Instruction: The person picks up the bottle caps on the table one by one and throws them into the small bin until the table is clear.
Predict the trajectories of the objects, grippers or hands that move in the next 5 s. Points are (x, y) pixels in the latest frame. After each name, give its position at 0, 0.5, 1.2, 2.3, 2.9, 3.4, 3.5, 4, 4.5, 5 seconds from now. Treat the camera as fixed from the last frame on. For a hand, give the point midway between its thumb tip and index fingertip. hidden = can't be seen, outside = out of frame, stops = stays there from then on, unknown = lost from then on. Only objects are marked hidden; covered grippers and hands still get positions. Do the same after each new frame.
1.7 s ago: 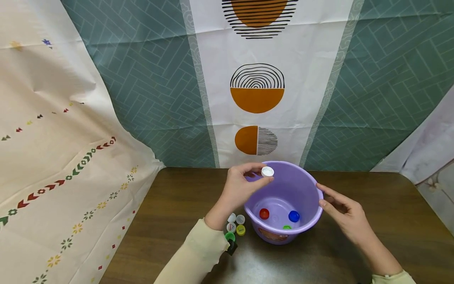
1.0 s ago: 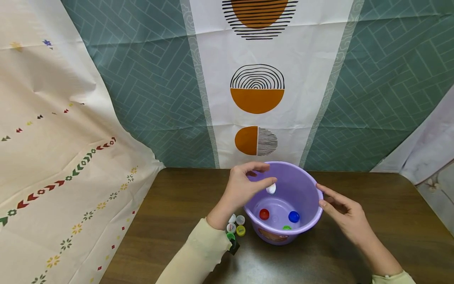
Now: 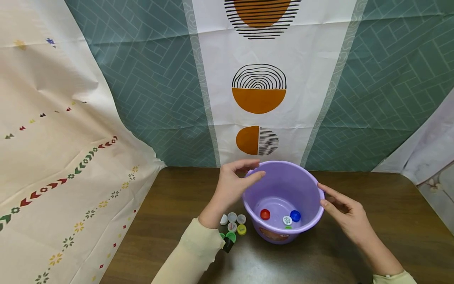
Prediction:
white bottle cap: (224, 219) (224, 219) (224, 219) (222, 219) (221, 214) (220, 190) (219, 185) (217, 170) (221, 165) (233, 161)
left hand: (260, 169) (237, 169) (226, 195) (220, 224) (219, 217) (219, 193) (218, 188) (216, 172) (220, 168) (232, 164)

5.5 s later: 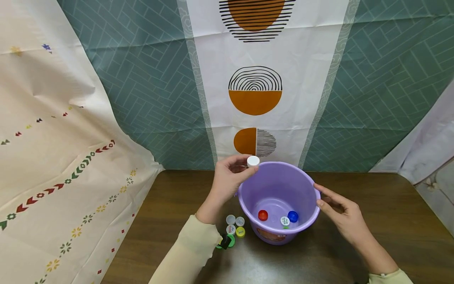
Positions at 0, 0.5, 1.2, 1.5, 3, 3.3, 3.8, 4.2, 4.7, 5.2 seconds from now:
white bottle cap: (253, 161) (269, 162) (275, 169) (266, 212) stops
left hand: (253, 164) (269, 165) (274, 168) (275, 168) (224, 174) (226, 187) (226, 204) (228, 216) (229, 221) (229, 222)

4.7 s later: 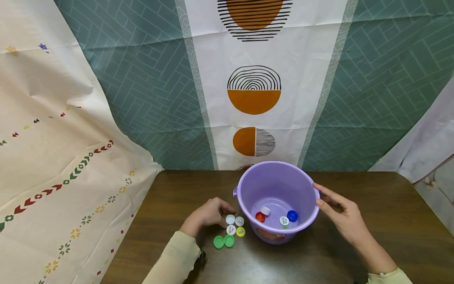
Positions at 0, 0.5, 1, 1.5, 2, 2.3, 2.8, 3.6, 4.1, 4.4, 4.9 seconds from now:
white bottle cap: (230, 219) (230, 219) (228, 214) (222, 194) (218, 180) (214, 171) (218, 165) (236, 160) (252, 162) (262, 162) (272, 164)
left hand: (229, 220) (229, 222) (227, 217) (221, 196) (217, 181) (213, 173) (217, 167) (236, 162) (252, 164) (261, 163) (271, 165)

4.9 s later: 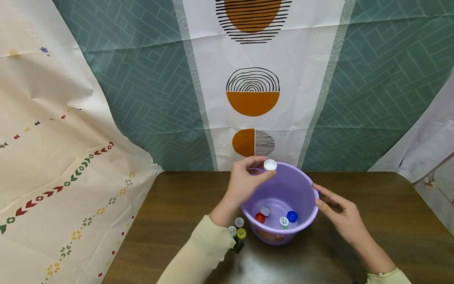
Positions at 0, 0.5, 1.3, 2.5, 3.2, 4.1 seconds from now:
white bottle cap: (270, 165) (278, 210) stops
left hand: (270, 166) (272, 164) (265, 162) (226, 189) (237, 220) (239, 223)

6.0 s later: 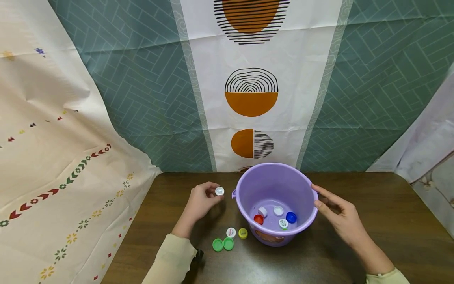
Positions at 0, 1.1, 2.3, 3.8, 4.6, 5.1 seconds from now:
white bottle cap with small print: (219, 191) (223, 168) (258, 168) (276, 211) stops
left hand: (219, 193) (224, 170) (259, 170) (267, 169) (242, 168) (219, 179)

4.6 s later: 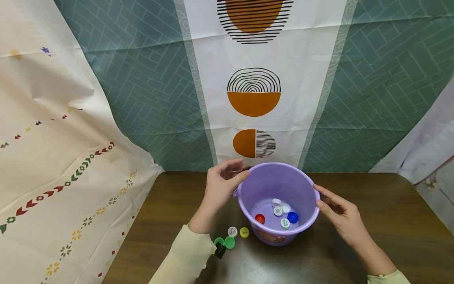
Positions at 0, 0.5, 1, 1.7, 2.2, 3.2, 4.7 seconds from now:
yellow bottle cap: (244, 232) (244, 232) (244, 232) (244, 233) (245, 230) (238, 215) (221, 173)
left hand: (244, 168) (221, 178) (236, 208) (243, 232) (243, 233) (236, 217) (220, 174)

